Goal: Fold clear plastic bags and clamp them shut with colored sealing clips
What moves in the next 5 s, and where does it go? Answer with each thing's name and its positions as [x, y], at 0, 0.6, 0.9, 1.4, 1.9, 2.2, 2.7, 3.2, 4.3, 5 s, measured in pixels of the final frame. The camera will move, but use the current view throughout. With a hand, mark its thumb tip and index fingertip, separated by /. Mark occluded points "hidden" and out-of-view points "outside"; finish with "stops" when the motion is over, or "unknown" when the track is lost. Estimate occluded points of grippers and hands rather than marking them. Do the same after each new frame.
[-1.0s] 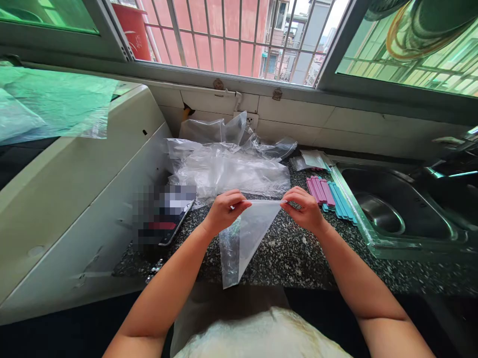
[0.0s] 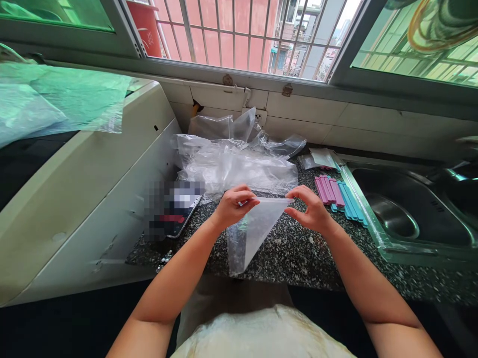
clear plastic bag: [251, 228] [249, 229] [249, 229] [249, 231] [252, 233] [249, 232] [248, 233] [247, 233] [258, 228] [278, 211]
left hand: [259, 201]/[257, 204] [262, 203]/[258, 207] [261, 202]/[258, 207] [264, 206]/[262, 209] [265, 208]/[263, 210] [263, 205]/[261, 210] [266, 208]/[265, 213] [266, 208]/[264, 212] [272, 218]/[270, 205] [267, 204]/[264, 208]
right hand: [284, 207]/[287, 201] [286, 205]/[287, 211] [285, 206]/[285, 207] [281, 207]/[282, 212] [283, 206]/[283, 211] [281, 208]/[282, 211] [278, 210]/[279, 213] [279, 211]/[278, 213] [288, 204]/[287, 209] [306, 194]/[308, 200]

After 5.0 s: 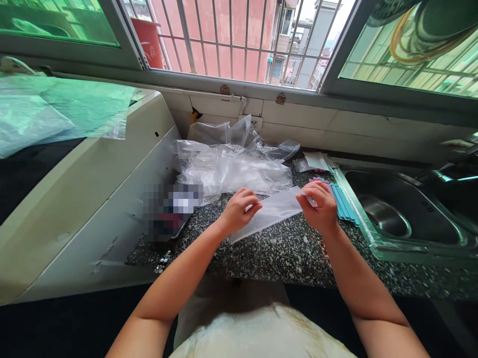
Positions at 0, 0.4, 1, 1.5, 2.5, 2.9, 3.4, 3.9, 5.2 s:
clear plastic bag: [272, 211] [272, 207] [273, 206] [272, 204] [254, 206] [256, 206] [263, 209] [258, 219] [260, 211]
left hand: [262, 204]/[259, 208] [261, 203]/[254, 209] [260, 205]/[249, 213] [258, 203]/[249, 209] [247, 176]/[240, 183] [244, 176]/[239, 178] [241, 189]/[237, 194] [256, 192]/[252, 196] [249, 185]/[243, 191]
right hand: [297, 194]/[300, 200] [297, 193]/[300, 199] [299, 190]/[302, 197] [299, 189]/[301, 194] [274, 192]/[274, 191] [275, 190]/[278, 196] [277, 186]/[277, 193] [261, 200]/[267, 209] [261, 191]/[267, 199]

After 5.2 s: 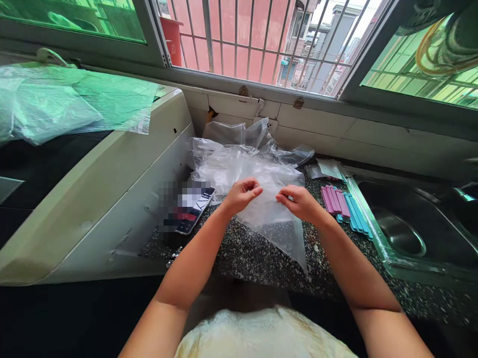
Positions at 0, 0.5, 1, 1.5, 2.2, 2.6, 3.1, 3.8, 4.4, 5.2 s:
clear plastic bag: [273, 216] [274, 214] [271, 213] [269, 209] [273, 209] [274, 209] [272, 205] [274, 210] [275, 212] [276, 216]
left hand: [265, 189]/[258, 194] [264, 190]/[258, 193] [266, 193]/[260, 197] [260, 188]/[254, 193] [259, 186]/[256, 189] [260, 187]/[256, 190] [254, 181]/[248, 183] [259, 186]/[254, 188] [261, 190]/[258, 192] [266, 195]/[263, 198]
right hand: [276, 195]/[280, 203] [275, 195]/[280, 202] [273, 200]/[278, 205] [275, 197]/[286, 205] [282, 196]/[287, 203] [281, 196]/[286, 202] [310, 203]/[302, 199] [310, 203]/[302, 202] [310, 196]/[304, 196] [276, 199]/[277, 205]

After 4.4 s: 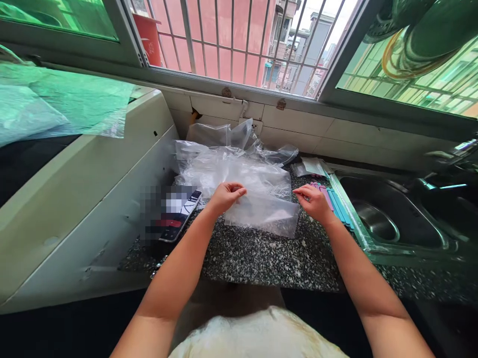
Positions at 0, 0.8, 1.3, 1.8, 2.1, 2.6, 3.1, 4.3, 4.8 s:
clear plastic bag: [263, 212] [263, 215] [261, 213] [261, 211] [260, 211] [260, 207] [260, 207] [257, 202] [256, 203]
right hand: [295, 194]/[290, 194] [263, 199]/[265, 204] [264, 199]/[267, 204] [267, 197]/[270, 203] [266, 198]/[269, 204] [272, 196]/[274, 202] [271, 197]/[275, 202] [278, 194]/[281, 199] [278, 195]/[280, 200]

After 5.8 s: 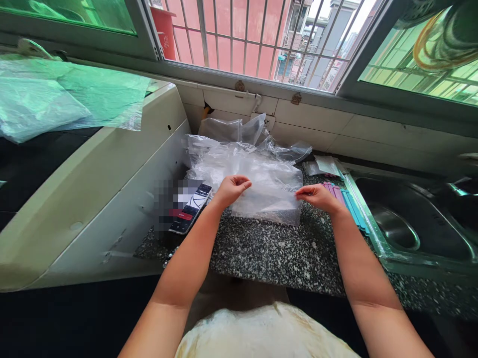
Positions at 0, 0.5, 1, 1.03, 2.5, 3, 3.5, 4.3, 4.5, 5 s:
clear plastic bag: [266, 201] [264, 201] [266, 203] [266, 202] [270, 211] [271, 211] [271, 212] [273, 217] stops
left hand: [254, 183]/[251, 185] [252, 183]/[250, 186] [253, 184]/[251, 187] [253, 184]/[252, 187] [258, 190]/[257, 192] [259, 190]/[257, 194] [260, 191]/[259, 194] [263, 195]/[263, 198] stops
right hand: [295, 197]/[293, 197] [297, 199]/[292, 198] [298, 200]/[294, 200] [297, 200]/[294, 200] [286, 200]/[286, 205] [286, 201]/[287, 206] [282, 202]/[281, 206] [279, 205]/[278, 207] [278, 204]/[280, 209] [278, 205]/[277, 206]

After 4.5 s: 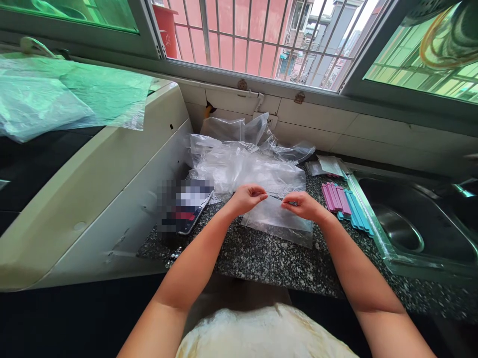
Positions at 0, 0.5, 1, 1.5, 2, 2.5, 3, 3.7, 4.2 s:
clear plastic bag: [276, 218] [278, 218] [277, 220] [278, 221] [281, 219] [284, 223] [283, 221] [282, 237] [281, 243]

